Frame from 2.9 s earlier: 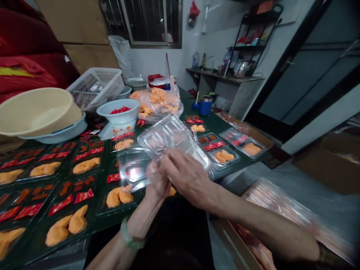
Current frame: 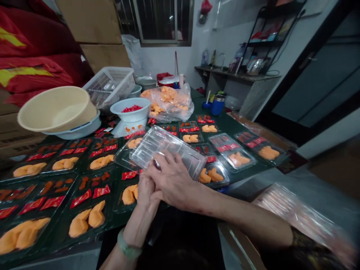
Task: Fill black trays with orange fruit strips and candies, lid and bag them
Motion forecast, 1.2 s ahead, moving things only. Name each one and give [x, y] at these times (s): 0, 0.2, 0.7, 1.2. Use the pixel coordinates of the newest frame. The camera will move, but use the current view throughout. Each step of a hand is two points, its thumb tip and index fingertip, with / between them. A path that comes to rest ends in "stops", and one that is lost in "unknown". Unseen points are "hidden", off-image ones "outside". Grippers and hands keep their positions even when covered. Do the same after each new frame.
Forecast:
stack of clear plastic lids: [135, 154] [146, 152] [143, 167] [139, 170]
clear plastic lid: [169, 152] [178, 152] [205, 162] [204, 161]
left hand: [158, 165]/[158, 164] [171, 162]/[166, 157] [132, 163]/[131, 160] [125, 167]/[124, 163]
right hand: [155, 182]/[150, 176] [170, 171]/[164, 171] [213, 152]/[214, 158] [193, 167]/[197, 156]

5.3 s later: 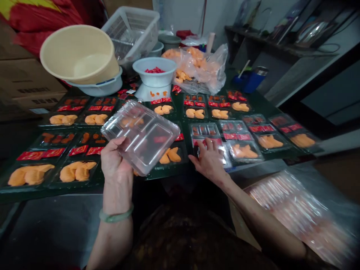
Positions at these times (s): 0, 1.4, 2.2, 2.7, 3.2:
stack of clear plastic lids: [141, 136] [179, 132] [198, 130] [203, 131] [212, 133]
clear plastic lid: [209, 145] [220, 146] stops
left hand: [124, 138]/[122, 132] [168, 126]/[171, 115] [194, 118]/[190, 113] [193, 108]/[194, 108] [194, 113]/[207, 111]
right hand: [191, 156]/[198, 142] [253, 126]/[258, 117] [279, 130]/[292, 119] stops

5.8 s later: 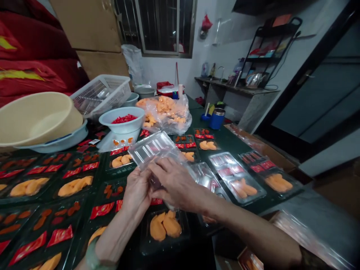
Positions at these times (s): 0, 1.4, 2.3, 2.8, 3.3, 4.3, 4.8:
stack of clear plastic lids: [155, 155] hidden [135, 173] [121, 196] [106, 193] [74, 268] [41, 224]
right hand: [151, 194]/[150, 172] [207, 124]/[209, 122] [158, 140]/[157, 142] [100, 216]/[107, 214] [103, 211]/[102, 216] [2, 260]/outside outside

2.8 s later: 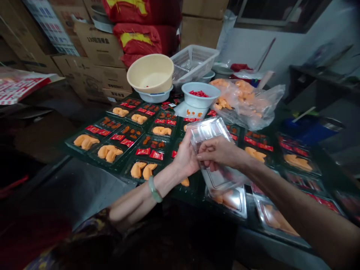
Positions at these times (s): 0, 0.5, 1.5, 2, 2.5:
stack of clear plastic lids: [215, 152] [204, 144] [213, 177] [177, 141] [168, 142]
left hand: [189, 129]/[216, 136] [188, 130]/[204, 132] [208, 154]/[206, 141] [151, 112]/[149, 109] [142, 125]/[169, 139]
right hand: [196, 157]/[202, 159] [196, 155]/[198, 158] [193, 148]/[195, 150] [162, 101]/[164, 102] [140, 147]/[155, 146]

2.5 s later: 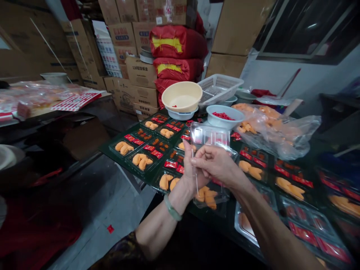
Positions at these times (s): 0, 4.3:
stack of clear plastic lids: [210, 161] [216, 150]
right hand: [189, 162]/[199, 163] [291, 178]/[295, 173]

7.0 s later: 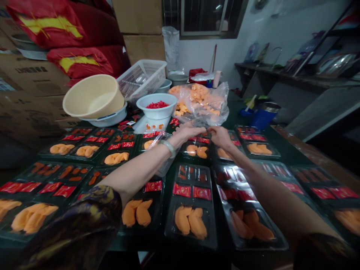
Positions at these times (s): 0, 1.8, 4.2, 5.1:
stack of clear plastic lids: [161, 155] [152, 150] hidden [23, 219]
clear plastic lid: hidden hidden [29, 228] [147, 162]
left hand: [200, 127]/[194, 127] [153, 136]/[151, 140] unknown
right hand: [213, 133]/[207, 132] [165, 146]/[169, 141] [3, 260]/[14, 257] [129, 169]/[138, 158]

